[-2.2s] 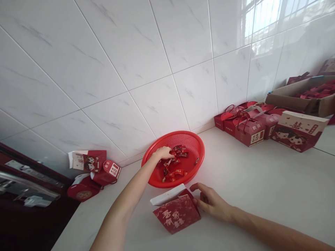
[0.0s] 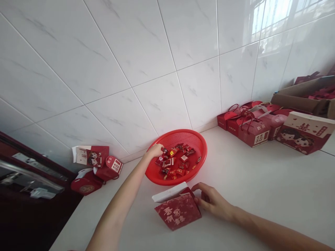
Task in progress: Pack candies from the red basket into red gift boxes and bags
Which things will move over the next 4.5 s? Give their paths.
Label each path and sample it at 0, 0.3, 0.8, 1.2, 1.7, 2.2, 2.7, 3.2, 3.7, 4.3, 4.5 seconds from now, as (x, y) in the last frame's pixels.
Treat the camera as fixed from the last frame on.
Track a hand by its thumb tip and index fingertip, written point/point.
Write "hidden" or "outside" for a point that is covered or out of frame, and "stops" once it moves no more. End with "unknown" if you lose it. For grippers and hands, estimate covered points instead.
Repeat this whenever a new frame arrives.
red wrapped candies with white label: hidden hidden hidden hidden hidden (187, 149) (184, 142) (189, 148) (193, 165) (188, 144) (187, 143)
right hand: (195, 199)/(191, 194) (195, 200)/(191, 195) (196, 200)/(191, 195) (197, 201)/(191, 196) (197, 201)/(191, 196) (198, 202)/(191, 197) (197, 200)/(191, 195) (198, 185)/(197, 186) (205, 161)/(207, 172) (203, 142)/(198, 156) (201, 141)/(199, 156)

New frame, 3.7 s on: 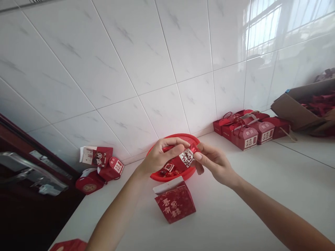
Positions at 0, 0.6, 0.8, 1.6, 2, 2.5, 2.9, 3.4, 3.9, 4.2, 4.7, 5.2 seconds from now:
red wrapped candies with white label: (186, 157) (183, 141) (182, 141) (182, 143) (178, 144) (176, 147) (175, 148) (177, 147) stops
left hand: (185, 148)/(189, 150) (175, 143)/(177, 153) (174, 142)/(175, 153) (175, 147)/(176, 141) (174, 152)/(174, 142) (174, 153)/(172, 142) (172, 153)/(169, 141) (170, 151)/(174, 147) (170, 150)/(172, 162) stops
right hand: (195, 153)/(197, 163) (194, 139)/(191, 150) (193, 139)/(191, 151) (189, 145)/(186, 138) (187, 150)/(184, 140) (192, 149)/(182, 142) (189, 150)/(179, 142) (185, 149)/(181, 147) (185, 143)/(189, 153) (184, 142)/(190, 155) (183, 142)/(189, 155) (183, 147)/(189, 159)

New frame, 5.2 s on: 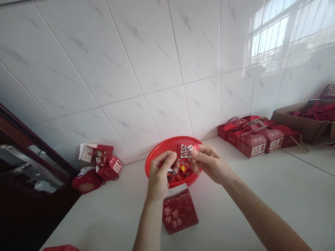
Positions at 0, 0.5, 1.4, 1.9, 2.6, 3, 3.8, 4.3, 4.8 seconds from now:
red wrapped candies with white label: (185, 151) (195, 154) (184, 160) (186, 162) (203, 145) (207, 142) (206, 142) (204, 144) (204, 144)
left hand: (175, 152)/(175, 165) (169, 159)/(167, 145) (181, 155)/(176, 136) (184, 153)/(181, 134) (188, 133)/(193, 127) (175, 170)/(178, 169) (179, 164)/(182, 161) (174, 164)/(178, 165) (170, 183)/(172, 176)
right hand: (191, 151)/(196, 165) (197, 149)/(201, 151) (185, 146)/(186, 159) (185, 149)/(185, 157) (203, 138)/(199, 141) (208, 136)/(206, 138) (206, 137)/(204, 139) (204, 138)/(202, 139) (202, 137)/(201, 140)

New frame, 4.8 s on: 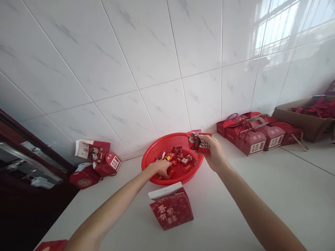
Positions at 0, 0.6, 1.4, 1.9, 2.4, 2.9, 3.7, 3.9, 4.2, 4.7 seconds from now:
red floral gift bag with gold characters: (171, 208) (171, 208) (171, 208) (171, 208) (175, 200) (179, 197) stops
red wrapped candies with white label: (200, 143) (199, 144) (194, 148) (189, 153) (189, 163) (186, 170) (181, 173) (184, 168) (184, 168) (182, 174)
small orange-red wrapped candy: (171, 172) (173, 168) (174, 152) hidden hidden hidden hidden hidden hidden hidden
left hand: (167, 179)/(169, 173) (171, 173)/(171, 172) (175, 153)/(174, 152) (162, 185)/(164, 185) (170, 185)/(172, 182) (178, 195)/(180, 173) stops
right hand: (198, 135)/(198, 138) (197, 136)/(197, 139) (185, 147)/(187, 147) (178, 156)/(183, 154) (180, 169)/(180, 165) (182, 178)/(177, 177) (178, 178)/(171, 176) (176, 173)/(173, 172) (175, 173)/(174, 168) (173, 182)/(170, 179)

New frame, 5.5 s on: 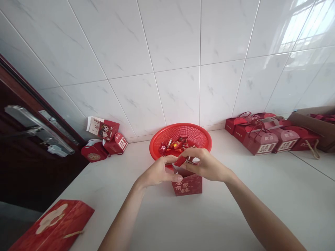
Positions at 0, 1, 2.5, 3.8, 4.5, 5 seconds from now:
left hand: (184, 179)/(187, 161) (181, 175)/(189, 162) (175, 157)/(177, 152) (170, 152)/(174, 149) (170, 151)/(174, 151) (172, 152)/(175, 148)
right hand: (183, 165)/(180, 168) (195, 167)/(189, 150) (194, 146)/(191, 153) (192, 156)/(192, 156) (196, 152)/(195, 158) (194, 152)/(193, 158)

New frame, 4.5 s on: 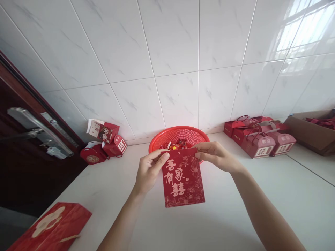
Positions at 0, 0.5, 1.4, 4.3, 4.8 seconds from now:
red floral gift bag with gold characters: (183, 177) (184, 177) (186, 178) (287, 157) hidden
left hand: (169, 154)/(173, 153) (171, 155)/(174, 151) (171, 156)/(159, 170) (127, 132)/(125, 130) (109, 126)/(99, 134)
right hand: (194, 154)/(193, 161) (192, 154)/(192, 160) (193, 154)/(195, 161) (213, 188)/(212, 193) unknown

